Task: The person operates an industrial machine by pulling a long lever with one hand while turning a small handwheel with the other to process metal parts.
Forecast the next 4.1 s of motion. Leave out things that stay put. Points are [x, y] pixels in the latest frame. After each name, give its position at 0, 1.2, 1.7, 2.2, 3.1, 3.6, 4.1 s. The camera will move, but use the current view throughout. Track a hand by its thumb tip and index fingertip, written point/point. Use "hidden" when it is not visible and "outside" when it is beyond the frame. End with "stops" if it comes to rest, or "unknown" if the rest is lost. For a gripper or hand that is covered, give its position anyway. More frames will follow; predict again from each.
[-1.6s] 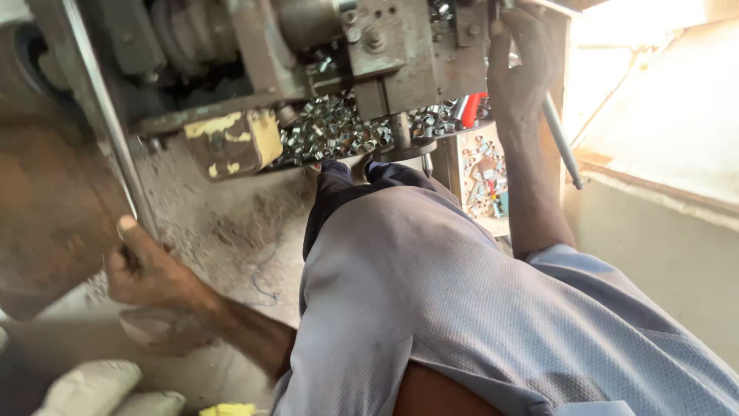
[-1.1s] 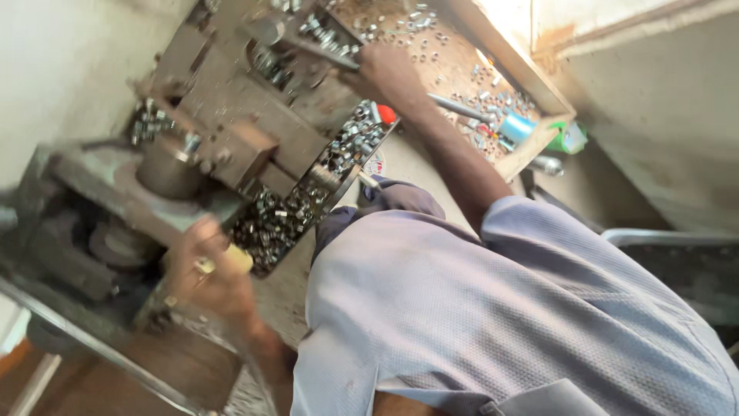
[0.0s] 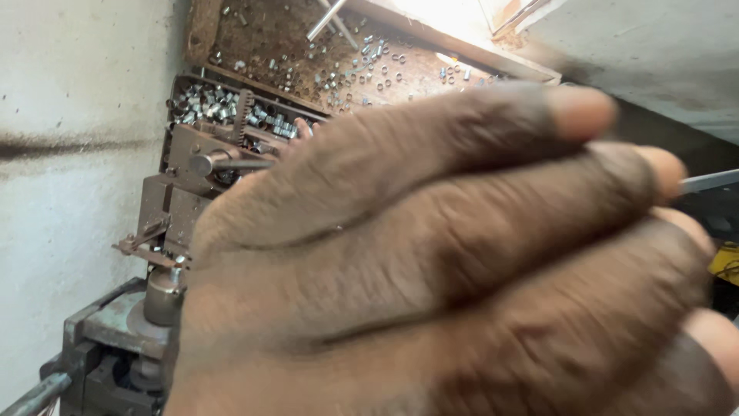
long steel lever: hidden [141, 385] outside outside outside outside outside
small dark metal handwheel: [358, 321] [358, 321] [358, 321] [322, 191] [320, 194] [309, 210] [305, 218]
right hand: [289, 201]/[298, 192] [365, 64]/[369, 17] [383, 135]/[361, 98] [351, 143]/[348, 137] [334, 204]/[347, 201] [342, 187]/[345, 185] [351, 179]/[340, 170]

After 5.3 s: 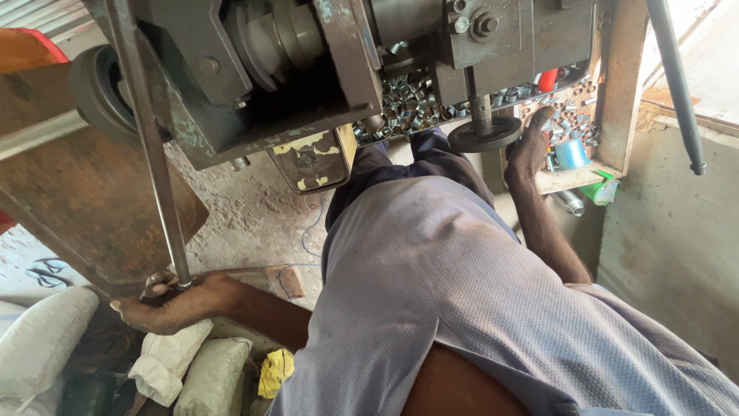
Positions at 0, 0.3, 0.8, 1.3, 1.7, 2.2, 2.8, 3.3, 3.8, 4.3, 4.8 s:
long steel lever: [151, 141] [151, 144] [152, 145] [169, 145] [157, 146] [153, 145] [156, 149] [153, 148] [162, 149] [157, 150] [156, 150]
left hand: [124, 314]/[132, 289] [123, 315]/[130, 290] [123, 313]/[137, 295] [154, 313]/[139, 292] [130, 310]/[143, 292] [120, 311]/[127, 289] [119, 311]/[136, 291] [118, 314]/[138, 295] [138, 310]/[141, 292] [121, 311]/[127, 293] [121, 310]/[134, 292]
right hand: [552, 112]/[518, 145] [552, 109]/[523, 139] [467, 140]/[462, 138] [484, 139]/[476, 135] [443, 156]/[456, 162] [469, 160]/[465, 157] [546, 112]/[507, 137] [439, 147]/[446, 153] [474, 143]/[474, 141] [500, 153]/[488, 155] [542, 119]/[502, 130]

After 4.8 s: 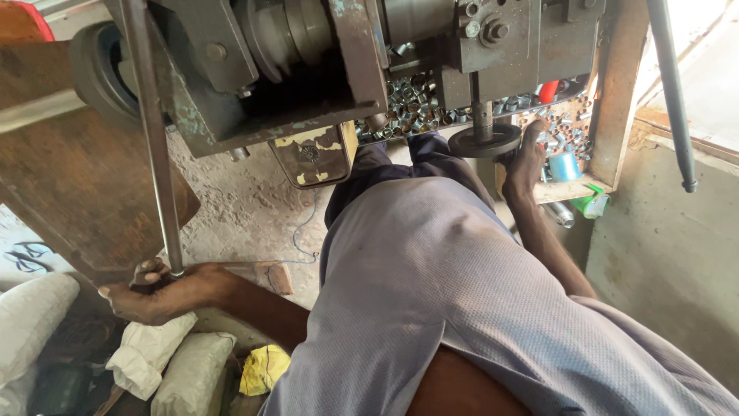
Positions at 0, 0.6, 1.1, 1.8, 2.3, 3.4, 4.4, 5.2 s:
right hand: [544, 127]/[504, 136] [544, 121]/[515, 151] [507, 148]/[496, 148] [476, 168]/[462, 167] [524, 130]/[488, 148] [504, 148]/[493, 152] [463, 159]/[456, 152] [547, 121]/[504, 139]

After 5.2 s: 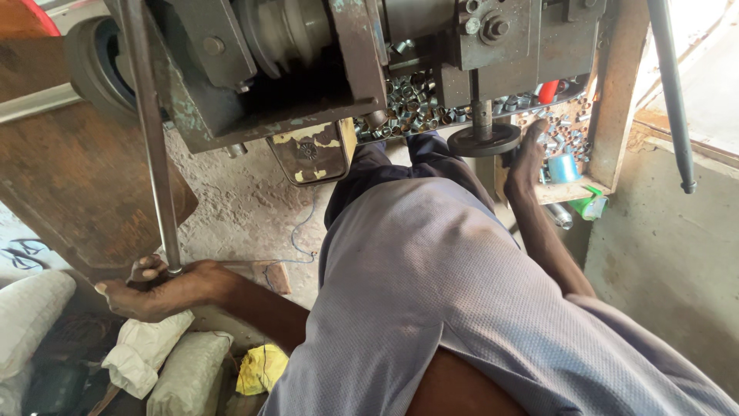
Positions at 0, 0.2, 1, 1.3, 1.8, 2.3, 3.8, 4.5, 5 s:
right hand: [548, 122]/[504, 140] [465, 155]/[460, 170] [454, 157]/[459, 148] [508, 147]/[501, 132] [546, 129]/[502, 137] [549, 121]/[514, 152] [467, 165]/[462, 162] [546, 120]/[507, 145] [503, 152]/[492, 162]

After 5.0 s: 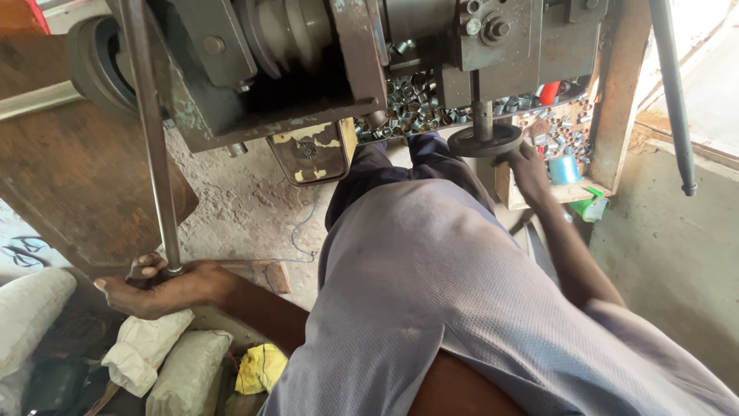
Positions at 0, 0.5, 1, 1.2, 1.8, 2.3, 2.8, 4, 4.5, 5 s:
left hand: [109, 288]/[118, 272] [115, 287]/[128, 270] [110, 288]/[123, 273] [112, 286]/[131, 273] [112, 287]/[136, 276] [114, 290]/[125, 271] [130, 290]/[144, 274] [113, 289]/[128, 270] [109, 293]/[135, 277] [111, 283]/[130, 271]
right hand: [508, 150]/[496, 160] [477, 147]/[457, 145] [468, 155]/[462, 149] [523, 135]/[495, 141] [553, 122]/[506, 134] [445, 149]/[448, 158] [468, 162]/[468, 145] [552, 123]/[509, 146] [549, 128]/[507, 146] [506, 162]/[493, 172]

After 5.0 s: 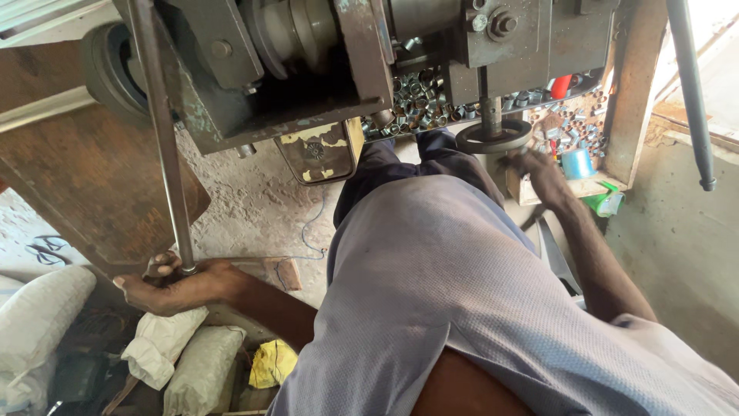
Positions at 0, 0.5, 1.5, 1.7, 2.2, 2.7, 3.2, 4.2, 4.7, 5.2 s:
left hand: [121, 283]/[140, 270] [124, 290]/[138, 273] [116, 282]/[130, 268] [119, 288]/[127, 267] [117, 279]/[134, 266] [149, 291]/[141, 274] [113, 289]/[125, 273] [120, 280]/[133, 269] stops
right hand: [512, 158]/[499, 168] [465, 146]/[460, 148] [559, 118]/[512, 130] [557, 114]/[512, 130] [500, 136]/[491, 140] [482, 139]/[473, 136] [474, 145]/[465, 133] [549, 115]/[515, 146] [508, 156]/[495, 160] [460, 149]/[461, 148]

